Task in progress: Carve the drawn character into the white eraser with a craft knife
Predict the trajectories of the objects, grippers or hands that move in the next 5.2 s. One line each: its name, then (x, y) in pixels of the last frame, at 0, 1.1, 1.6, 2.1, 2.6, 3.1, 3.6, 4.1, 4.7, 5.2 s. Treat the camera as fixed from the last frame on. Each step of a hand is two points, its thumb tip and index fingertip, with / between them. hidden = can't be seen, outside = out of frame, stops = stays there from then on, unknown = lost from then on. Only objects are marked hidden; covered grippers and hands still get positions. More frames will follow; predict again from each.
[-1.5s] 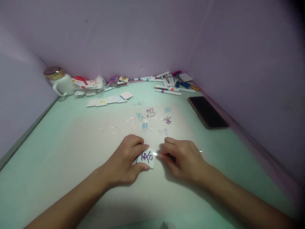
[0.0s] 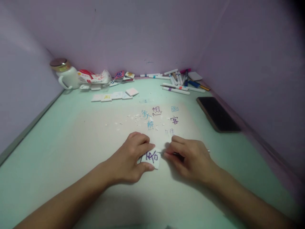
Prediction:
silver craft knife: (180, 154) (178, 153) (178, 154) (185, 151) (185, 154) (197, 149) (205, 152) (198, 149) (203, 164) (205, 163)
left hand: (155, 164)/(156, 152) (154, 166)/(156, 153) (156, 167)/(157, 152) (153, 165)/(159, 151) (157, 171)/(155, 147) (150, 163)/(157, 148) stops
right hand: (168, 153)/(172, 158) (169, 155)/(171, 159) (168, 157)/(171, 160) (173, 152)/(176, 156) (176, 153)/(175, 156) (201, 147)/(192, 137) (184, 150)/(179, 150) (176, 145)/(181, 159) (177, 156)/(176, 160) (177, 155)/(172, 151)

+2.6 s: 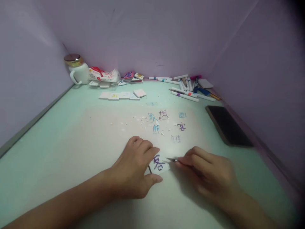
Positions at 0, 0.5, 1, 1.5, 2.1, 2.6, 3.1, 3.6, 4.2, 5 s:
silver craft knife: (192, 163) (207, 162) (217, 166) (207, 161) (212, 178) (215, 178) (205, 170) (200, 169) (202, 174) (210, 175)
left hand: (160, 178)/(159, 153) (153, 169)/(161, 154) (154, 170)/(161, 156) (154, 169)/(161, 156) stops
right hand: (181, 161)/(180, 164) (212, 160)/(203, 147) (192, 160)/(187, 160) (183, 153)/(187, 169) (184, 165)/(182, 170) (183, 164)/(179, 160) (176, 163)/(176, 172) (172, 165)/(172, 172) (173, 165)/(174, 175) (178, 165)/(183, 177)

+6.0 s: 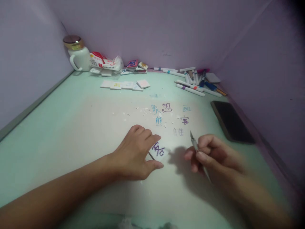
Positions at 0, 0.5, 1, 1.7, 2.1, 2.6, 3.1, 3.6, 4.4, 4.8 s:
silver craft knife: (201, 158) (194, 157) (192, 160) (190, 160) (190, 162) (188, 160) (188, 158) (188, 159) (190, 166) (194, 163)
left hand: (162, 165)/(160, 141) (163, 167)/(159, 143) (161, 166)/(162, 147) (163, 168)/(162, 148) (163, 168)/(162, 148) (164, 167)/(162, 149) (165, 169)/(163, 150) (166, 171)/(162, 150) (165, 171)/(162, 150) (162, 169)/(164, 150)
right hand: (198, 150)/(198, 149) (194, 160)/(183, 153) (181, 156)/(181, 160) (178, 154)/(179, 159) (177, 155)/(180, 163) (176, 153)/(182, 163) (176, 154)/(183, 162) (175, 155)/(182, 162) (177, 159)/(183, 170) (182, 157)/(185, 167)

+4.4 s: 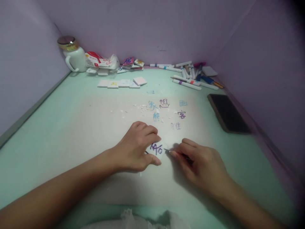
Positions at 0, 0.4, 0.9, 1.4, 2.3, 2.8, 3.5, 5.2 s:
silver craft knife: (187, 158) (190, 154) (201, 150) (209, 167) (202, 165) (201, 163) (200, 168) (194, 145)
left hand: (163, 163)/(160, 144) (160, 162)/(161, 144) (154, 157)/(162, 139) (159, 159)/(158, 141) (158, 158)/(159, 142) (154, 155)/(159, 142) stops
right hand: (175, 152)/(180, 162) (179, 150)/(182, 159) (206, 150)/(198, 142) (190, 160)/(181, 164) (178, 157)/(173, 158) (176, 158)/(173, 159) (173, 155)/(172, 163) (196, 149)/(191, 150)

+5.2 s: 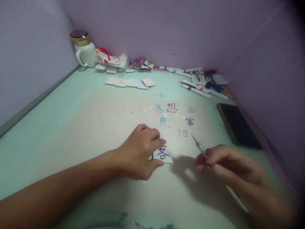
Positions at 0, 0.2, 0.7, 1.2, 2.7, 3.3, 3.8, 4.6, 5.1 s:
silver craft knife: (206, 156) (198, 163) (195, 166) (194, 166) (194, 165) (193, 164) (193, 167) (195, 166) (193, 163)
right hand: (210, 161)/(202, 161) (194, 164)/(188, 159) (195, 170)/(188, 165) (193, 170)/(187, 167) (192, 166)/(187, 166) (190, 164)/(185, 168) (189, 165)/(187, 172) (187, 162)/(191, 172) (188, 161)/(194, 172)

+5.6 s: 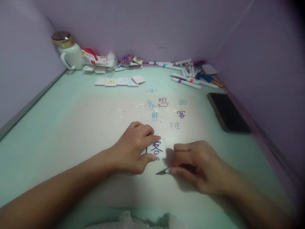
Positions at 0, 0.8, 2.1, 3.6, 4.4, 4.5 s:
white eraser with purple character: (156, 148) (152, 141) (155, 146) stops
silver craft knife: (183, 169) (204, 145) (186, 156) (186, 154) stops
left hand: (156, 155)/(161, 142) (153, 147)/(160, 134) (154, 153)/(159, 140) stops
right hand: (173, 166)/(180, 172) (194, 143)/(194, 145) (182, 155)/(184, 161) (180, 153)/(180, 153) stops

